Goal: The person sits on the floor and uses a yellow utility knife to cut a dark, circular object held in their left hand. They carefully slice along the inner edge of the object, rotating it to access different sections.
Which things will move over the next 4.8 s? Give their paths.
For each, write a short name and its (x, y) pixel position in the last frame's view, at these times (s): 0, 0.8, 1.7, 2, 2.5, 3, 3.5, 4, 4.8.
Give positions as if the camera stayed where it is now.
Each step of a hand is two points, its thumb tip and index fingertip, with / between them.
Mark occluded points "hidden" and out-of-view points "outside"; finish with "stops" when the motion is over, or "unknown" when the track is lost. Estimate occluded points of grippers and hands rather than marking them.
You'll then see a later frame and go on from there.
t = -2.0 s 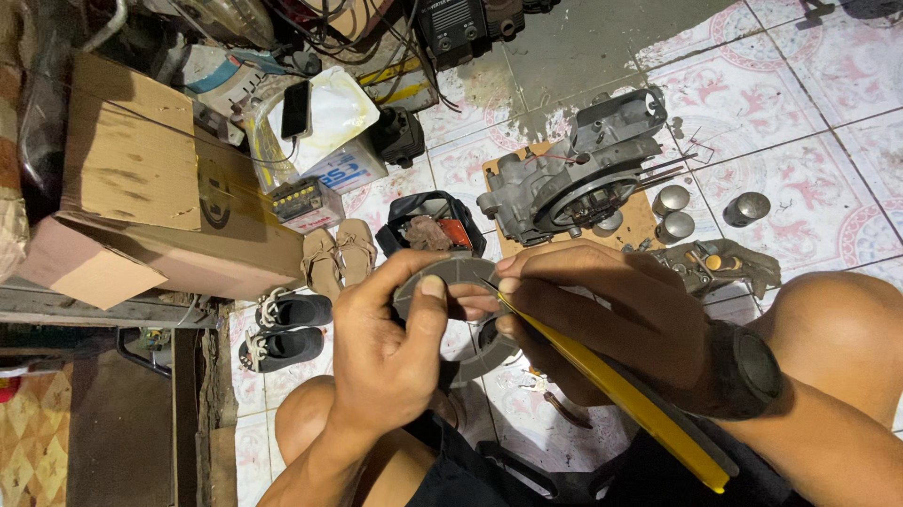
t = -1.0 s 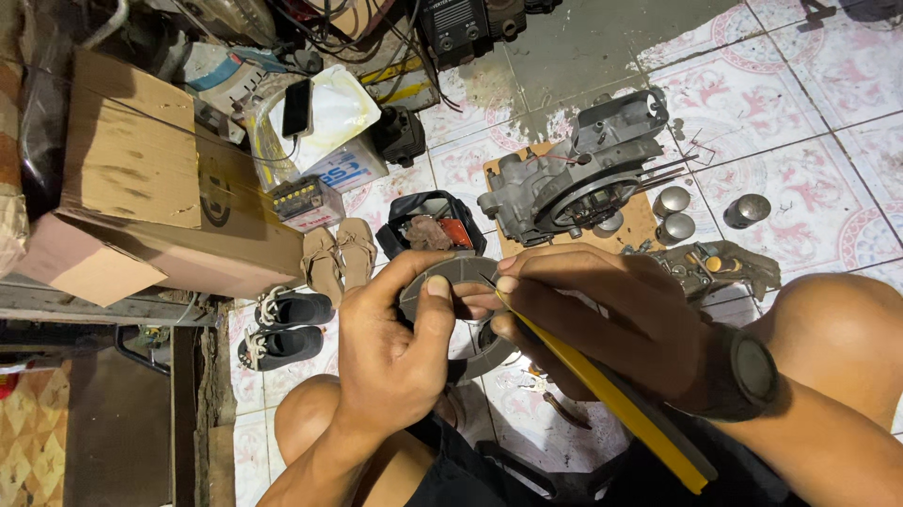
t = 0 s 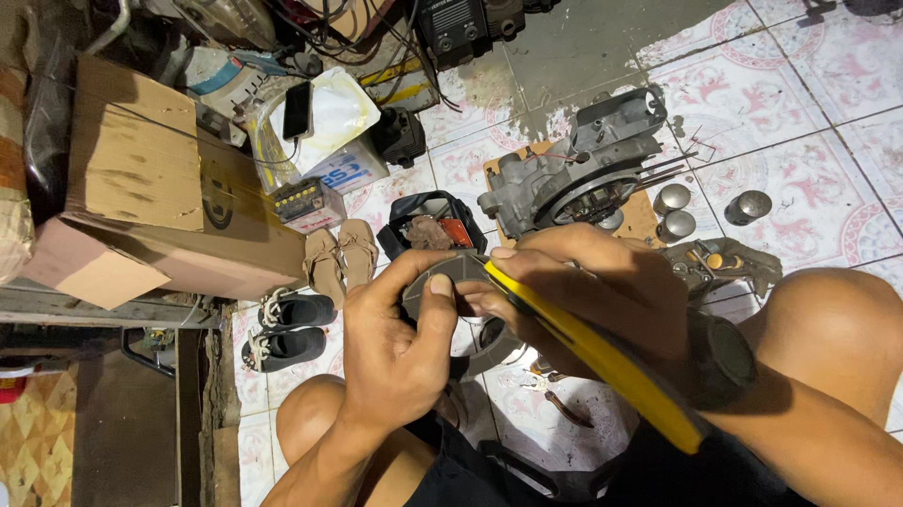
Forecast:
yellow utility knife: (598, 352) (616, 382) (653, 318) (654, 321) (639, 343) (635, 351) (630, 346) (628, 343) (618, 333)
left hand: (442, 285)/(467, 277) (440, 284)/(467, 272) (454, 277)/(475, 272) (422, 245)/(472, 281) (423, 253)/(449, 296) (436, 273)/(469, 263) (442, 274)/(470, 264) (451, 279)/(478, 268) (453, 276)/(481, 266)
right hand: (508, 324)/(504, 269) (509, 318)/(506, 287) (537, 286)/(546, 238) (539, 288)/(548, 243) (514, 308)/(505, 278) (511, 304)/(501, 277) (510, 308)/(500, 270) (515, 305)/(502, 266) (513, 296)/(498, 249)

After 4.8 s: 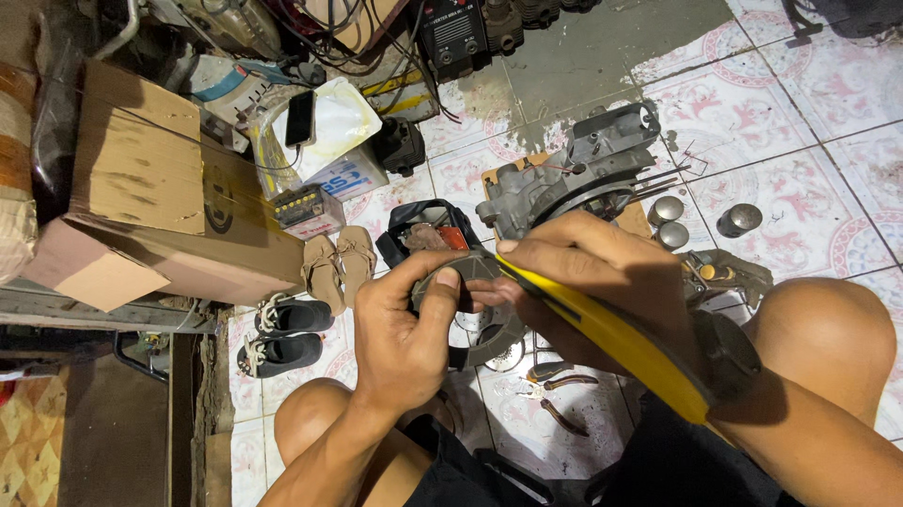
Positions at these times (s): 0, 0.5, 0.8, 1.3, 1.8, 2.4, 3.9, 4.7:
dark grooved clutch friction ring: (468, 311) (472, 314) (460, 327) (444, 339) stops
yellow utility knife: (612, 332) (658, 319) (650, 354) (615, 362) (613, 364) (601, 352) (595, 344) (586, 356)
left hand: (456, 277)/(482, 268) (483, 277)/(483, 281) (435, 281)/(467, 294) (421, 296)/(449, 295) (420, 295)/(457, 304) (421, 294)/(458, 306) (426, 289)/(460, 301) (421, 290)/(454, 299)
right hand: (513, 296)/(499, 252) (533, 289)/(530, 249) (518, 326)/(504, 298) (493, 337)/(483, 302) (492, 337)/(481, 309) (484, 326)/(476, 296) (487, 317)/(481, 292) (476, 325)/(474, 295)

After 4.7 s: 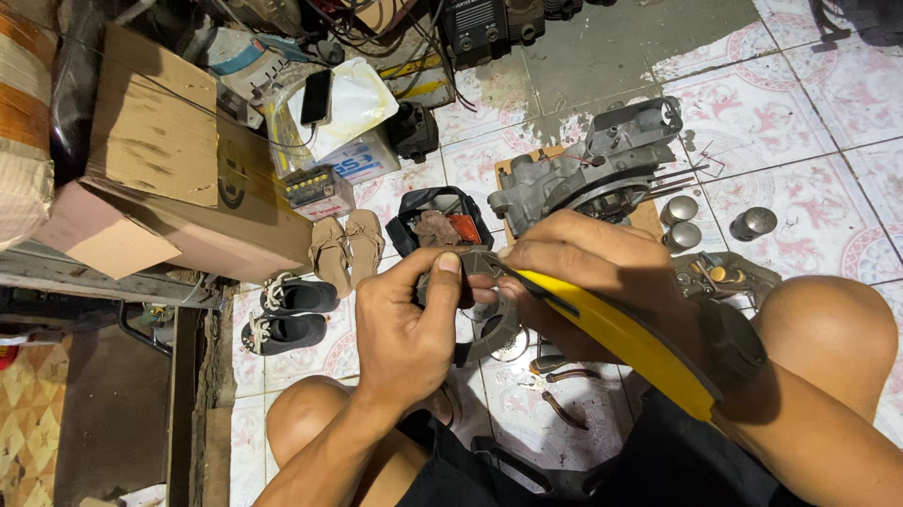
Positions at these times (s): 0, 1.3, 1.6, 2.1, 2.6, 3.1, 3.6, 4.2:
dark grooved clutch friction ring: (468, 307) (498, 275) (507, 274) (494, 275) (482, 293) stops
yellow utility knife: (621, 332) (642, 278) (643, 276) (676, 282) (654, 256) (650, 254) (643, 266) (635, 271)
left hand: (452, 262)/(482, 274) (523, 258)/(497, 238) (519, 255)/(510, 234) (490, 247)/(497, 240) (486, 244)/(488, 247) (494, 252)/(499, 255) (494, 251)/(497, 262) (493, 251)/(493, 262)
right hand: (510, 297)/(507, 268) (538, 240)/(529, 214) (542, 236)/(533, 207) (585, 232)/(553, 194) (555, 254)/(545, 240) (549, 250)/(547, 241) (548, 260)/(539, 252) (543, 274)/(537, 275)

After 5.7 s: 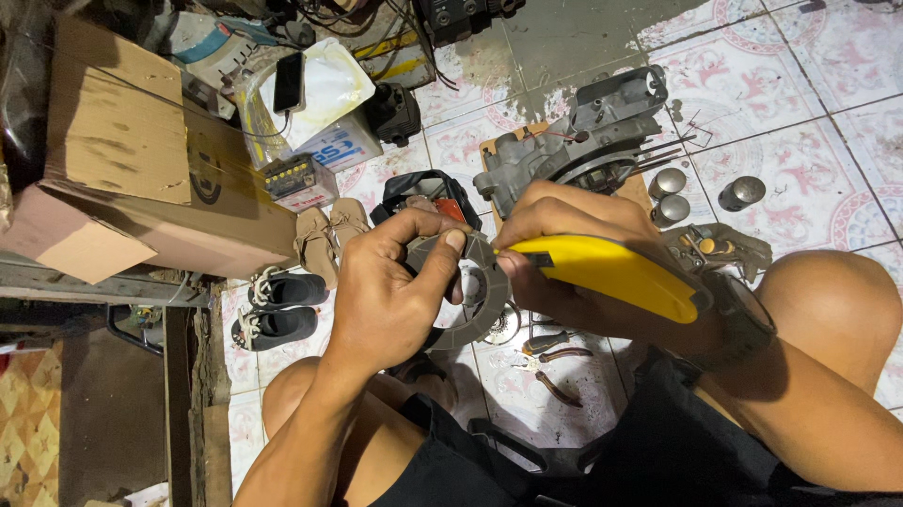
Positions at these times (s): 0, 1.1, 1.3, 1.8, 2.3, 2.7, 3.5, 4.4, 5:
dark grooved clutch friction ring: (453, 290) (455, 292) (455, 292) (459, 285) (459, 272) (486, 259) (467, 255) (469, 262) (475, 268)
yellow utility knife: (604, 270) (608, 279) (609, 277) (625, 249) (593, 239) (632, 236) (605, 254) (606, 267) (584, 272)
left hand: (457, 238)/(463, 248) (457, 241)/(463, 251) (457, 242)/(464, 249) (453, 235)/(462, 240) (427, 205)/(434, 268) (466, 235)/(480, 227) (433, 244)/(431, 234) (439, 245)/(439, 234) (448, 247)/(452, 237)
right hand: (508, 268)/(502, 259) (512, 280)/(501, 266) (514, 276)/(503, 267) (523, 224)/(521, 204) (508, 257)/(493, 213) (554, 213)/(544, 133) (525, 271)/(505, 225) (515, 279)/(502, 235) (510, 281)/(495, 236)

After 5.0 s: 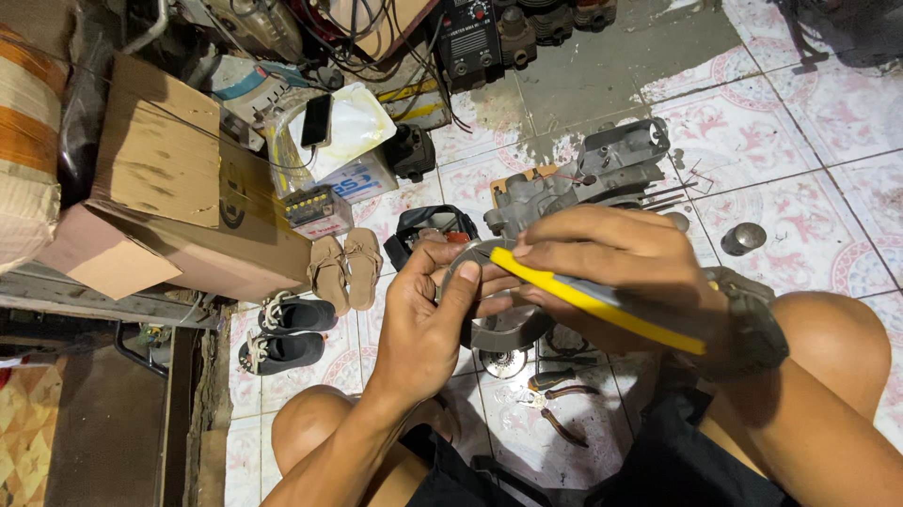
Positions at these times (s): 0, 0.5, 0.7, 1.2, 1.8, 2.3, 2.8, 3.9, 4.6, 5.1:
dark grooved clutch friction ring: (497, 294) (500, 297) (505, 286) (505, 289) (538, 304) (500, 268) stops
yellow utility knife: (598, 299) (596, 299) (645, 256) (604, 251) (598, 255) (620, 269) (628, 261) (615, 310) (616, 316) (623, 303)
left hand: (474, 274)/(476, 266) (477, 277)/(482, 263) (475, 270)/(470, 264) (436, 244)/(471, 259) (495, 248)/(577, 256) (448, 239)/(524, 200) (449, 238)/(521, 200) (464, 239)/(526, 204) stops
right hand: (532, 305)/(520, 265) (525, 304)/(519, 264) (576, 245)/(567, 197) (529, 254)/(530, 214) (541, 233)/(532, 200) (600, 319)/(529, 253) (535, 265)/(536, 243) (515, 301)/(518, 276) (505, 311)/(507, 283) (512, 294)/(522, 271)

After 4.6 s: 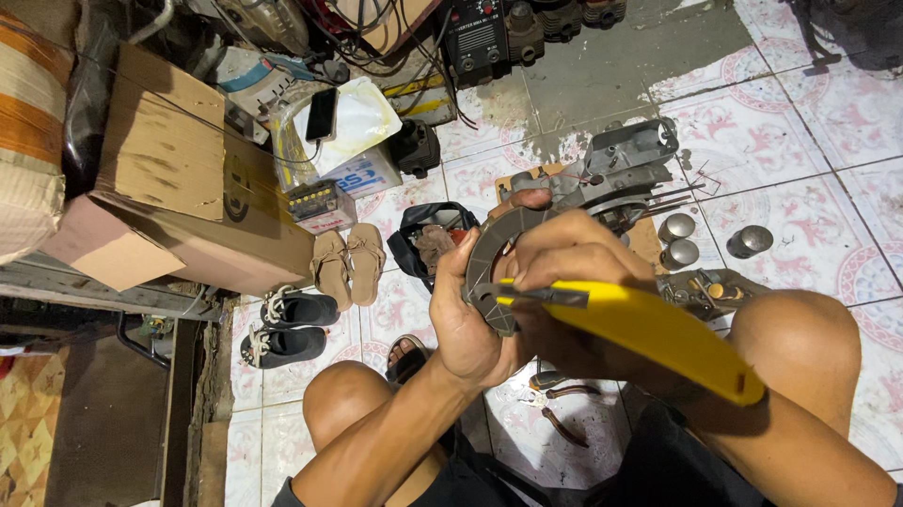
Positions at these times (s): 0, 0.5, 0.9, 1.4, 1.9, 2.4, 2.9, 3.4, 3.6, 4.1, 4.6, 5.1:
yellow utility knife: (632, 324) (640, 311) (641, 324) (650, 313) (649, 299) (721, 286) (638, 332) (625, 331) (623, 329) (615, 329) (610, 340) (610, 347)
left hand: (475, 240)/(537, 206) (473, 240)/(536, 205) (476, 242)/(540, 209) (478, 245)/(545, 207) (475, 243)/(542, 203) (472, 257)/(562, 221) (469, 229)/(553, 201) (481, 228)/(560, 193) stops
right hand: (518, 315)/(520, 287) (525, 298)/(535, 275) (531, 310)/(537, 284) (536, 294)/(546, 272) (535, 288)/(549, 261) (618, 260)/(628, 232) (523, 307)/(534, 265) (522, 299)/(509, 264) (517, 290)/(514, 260) (515, 300)/(509, 260) (514, 307)/(509, 260) (520, 321)/(506, 266)

